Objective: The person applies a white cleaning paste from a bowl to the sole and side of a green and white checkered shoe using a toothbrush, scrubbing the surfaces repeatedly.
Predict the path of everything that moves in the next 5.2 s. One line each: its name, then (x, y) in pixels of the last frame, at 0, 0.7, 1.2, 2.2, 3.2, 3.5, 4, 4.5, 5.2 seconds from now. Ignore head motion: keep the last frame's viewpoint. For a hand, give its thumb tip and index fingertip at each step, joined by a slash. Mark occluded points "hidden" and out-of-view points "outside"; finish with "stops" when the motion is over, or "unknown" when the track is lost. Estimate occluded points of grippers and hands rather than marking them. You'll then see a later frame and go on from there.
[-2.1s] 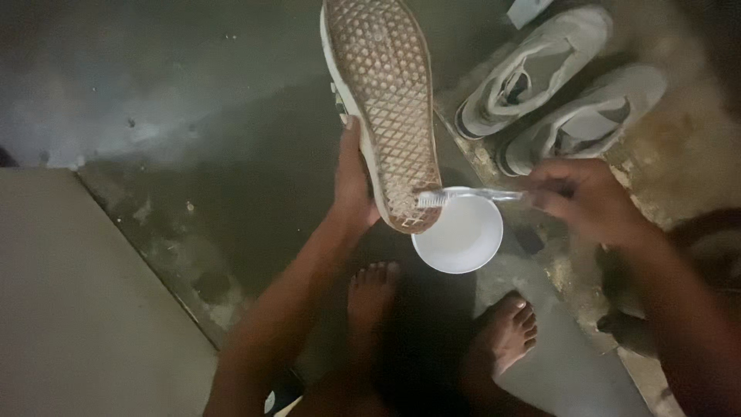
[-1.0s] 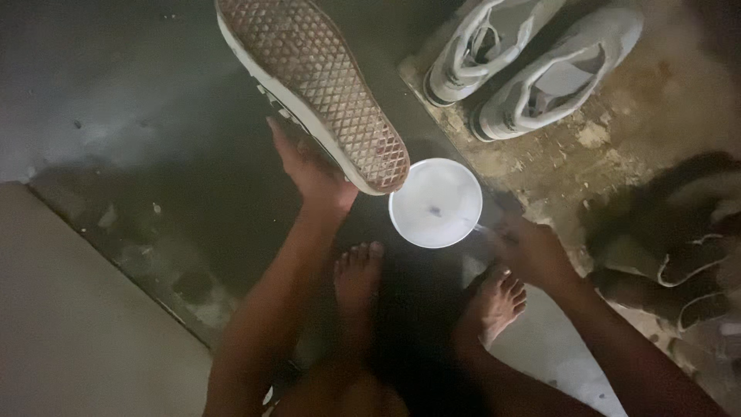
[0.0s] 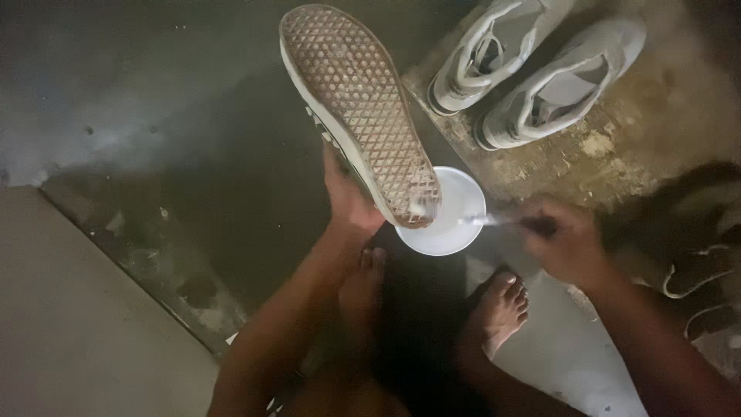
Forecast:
green and white checkered shoe: (359, 116) (371, 120) (363, 118) (336, 123) (349, 125) (340, 124) (314, 133) (243, 158) (225, 169)
clear-handled toothbrush: (486, 219) (490, 212) (489, 210) (474, 211) (467, 214) (471, 218) (462, 210) (415, 209) (409, 246)
left hand: (333, 135)/(375, 116) (342, 135)/(382, 122) (331, 138)/(380, 120) (309, 148)/(351, 129) (318, 142)/(372, 129) (312, 147)/(353, 128) (291, 152)/(330, 129) (213, 204)/(245, 163) (198, 208)/(236, 167)
right hand: (513, 220)/(518, 222) (517, 217)/(523, 216) (513, 215)/(513, 208) (509, 214)/(507, 204) (487, 222)/(483, 208) (501, 218)/(501, 212) (482, 221)/(485, 210) (447, 210)/(441, 200) (436, 249)/(439, 247)

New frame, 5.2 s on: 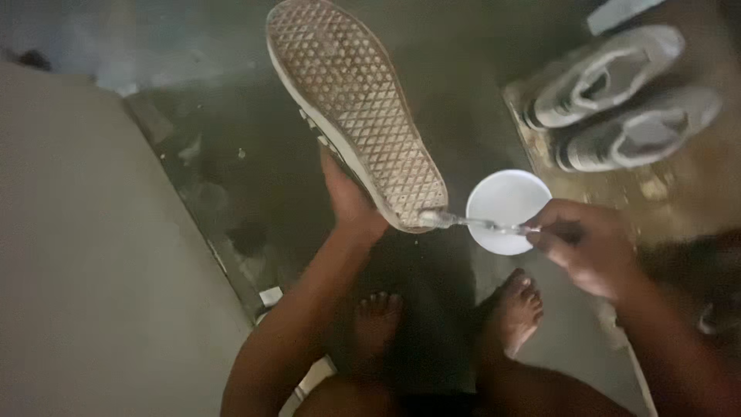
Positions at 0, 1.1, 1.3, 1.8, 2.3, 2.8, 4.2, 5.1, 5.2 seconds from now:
green and white checkered shoe: (355, 114) (401, 140) (418, 160) (441, 201) (434, 213) (417, 192) (436, 219) (444, 225) (448, 232)
clear-handled toothbrush: (498, 226) (517, 284) (526, 304) (526, 331) (519, 325) (562, 275) (523, 234) (536, 235) (536, 239)
left hand: (324, 141)/(359, 116) (364, 164)/(403, 148) (382, 181)/(421, 162) (403, 209)/(448, 201) (391, 221)/(432, 204) (379, 214)/(394, 211) (426, 249)/(401, 262) (427, 289)/(432, 258) (444, 291)/(452, 260)
right hand: (526, 233)/(528, 232) (546, 312)/(549, 301) (557, 332)/(557, 315) (556, 350)/(557, 342) (551, 345)/(544, 331) (585, 295)/(587, 293) (539, 252)/(545, 244) (558, 262)/(557, 256) (562, 265)/(560, 270)

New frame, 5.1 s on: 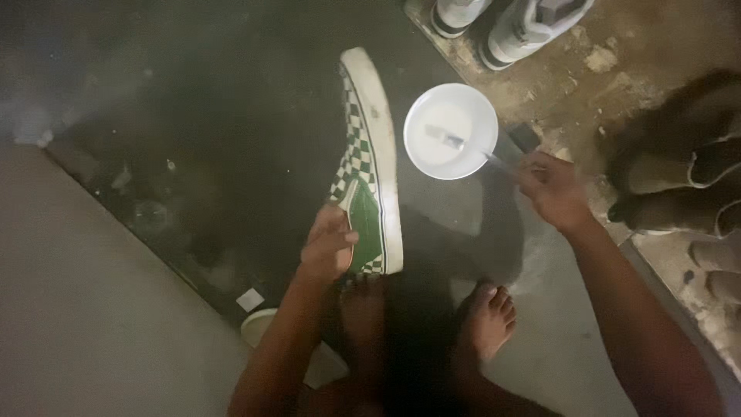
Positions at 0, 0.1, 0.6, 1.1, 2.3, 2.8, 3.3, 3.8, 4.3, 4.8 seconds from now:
green and white checkered shoe: (368, 168) (366, 170) (359, 160) (365, 175) (370, 185) (380, 199) (380, 206) (387, 230) (382, 234) (388, 243)
clear-handled toothbrush: (486, 155) (487, 159) (468, 216) (453, 227) (452, 224) (460, 206) (464, 191) (476, 166) (469, 197) (478, 186)
left hand: (373, 240)/(370, 208) (382, 234)/(381, 199) (367, 210)/(358, 187) (364, 228)/(330, 224) (372, 237)/(343, 222) (375, 261)/(371, 220) (380, 262)/(361, 231) (383, 286)/(386, 245) (374, 290)/(377, 244) (372, 304)/(377, 259)
right hand: (517, 175)/(516, 170) (521, 176)/(522, 181) (492, 223)/(491, 222) (473, 232)/(484, 236) (470, 227)/(484, 229) (477, 205)/(486, 208) (483, 194)/(487, 196) (498, 175)/(500, 173) (495, 199)/(497, 191) (502, 189)/(504, 199)

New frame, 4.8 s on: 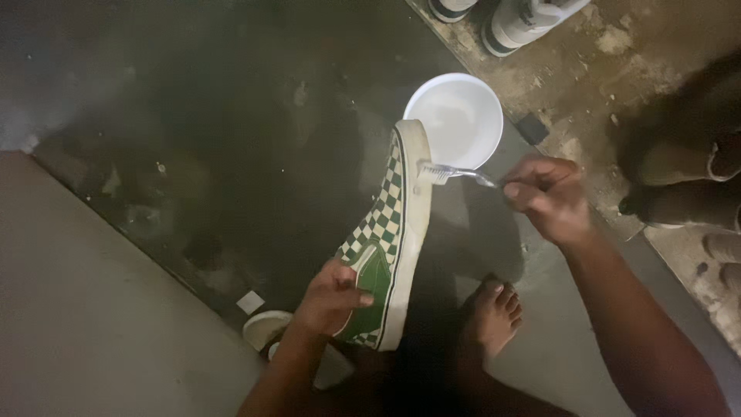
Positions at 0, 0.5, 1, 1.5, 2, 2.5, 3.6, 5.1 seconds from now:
green and white checkered shoe: (389, 237) (389, 247) (382, 244) (390, 246) (391, 247) (325, 190) (326, 180) (353, 189)
clear-handled toothbrush: (484, 180) (495, 146) (489, 200) (490, 154) (478, 139) (481, 145) (494, 206) (475, 227)
left hand: (374, 301)/(378, 254) (364, 309)/(343, 311) (362, 305)/(366, 281) (366, 311)/(330, 308) (363, 312)/(358, 306) (352, 255)/(341, 229) (314, 188)/(313, 173) (346, 210)/(348, 180)
right hand: (510, 183)/(513, 194) (517, 166)/(525, 161) (508, 202)/(516, 194) (518, 163)/(519, 168) (504, 149)/(505, 159) (501, 158)/(513, 152) (527, 216)/(522, 210) (493, 224)/(493, 213)

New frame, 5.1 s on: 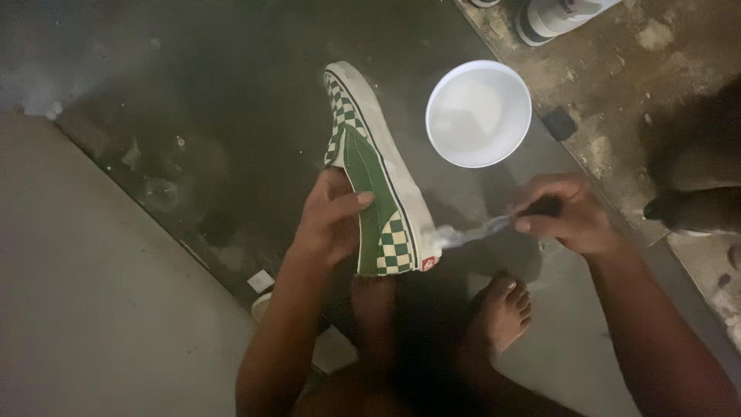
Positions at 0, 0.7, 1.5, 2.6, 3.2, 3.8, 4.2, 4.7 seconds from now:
green and white checkered shoe: (376, 176) (388, 183) (364, 193) (376, 198) (375, 195) (350, 158) (349, 166) (342, 166)
clear-handled toothbrush: (496, 224) (482, 203) (495, 202) (488, 203) (483, 219) (514, 130) (507, 136) (530, 147)
left hand: (368, 197)/(371, 167) (395, 228)/(399, 195) (355, 204)/(348, 164) (357, 220)/(364, 154) (358, 217)/(365, 158) (353, 206)/(345, 162) (351, 216)/(335, 176) (363, 200)/(346, 169)
right hand: (515, 221)/(516, 210) (509, 200)/(523, 204) (522, 212)/(527, 203) (523, 200)/(518, 199) (509, 214)/(506, 205) (538, 154)/(547, 141) (518, 148)/(529, 134) (556, 163)/(556, 167)

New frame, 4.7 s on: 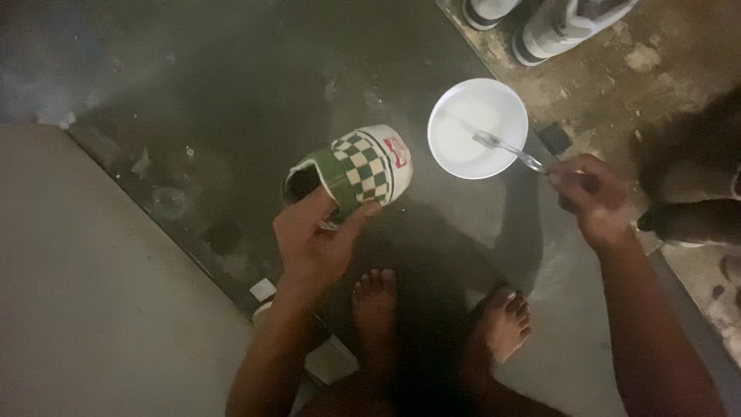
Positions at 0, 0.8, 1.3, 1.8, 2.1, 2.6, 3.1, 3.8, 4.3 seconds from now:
green and white checkered shoe: (351, 174) (372, 193) (380, 197) (381, 194) (385, 196) stops
clear-handled toothbrush: (528, 160) (466, 214) (465, 202) (463, 222) (472, 204) (482, 187) (495, 176) (491, 185) (478, 207)
left hand: (371, 206)/(355, 177) (364, 141)/(356, 120) (369, 136)/(369, 118) (372, 136)/(367, 118) (383, 144)/(376, 124) (394, 163)/(383, 138) (396, 173)/(389, 145) (399, 175)/(391, 146) (399, 169)/(386, 138)
right hand: (553, 175)/(553, 179) (488, 214)/(488, 211) (486, 208)/(491, 196) (484, 220)/(484, 216) (495, 203)/(496, 196) (513, 194)/(506, 189) (536, 192)/(518, 192) (515, 194)/(518, 186) (499, 204)/(502, 193)

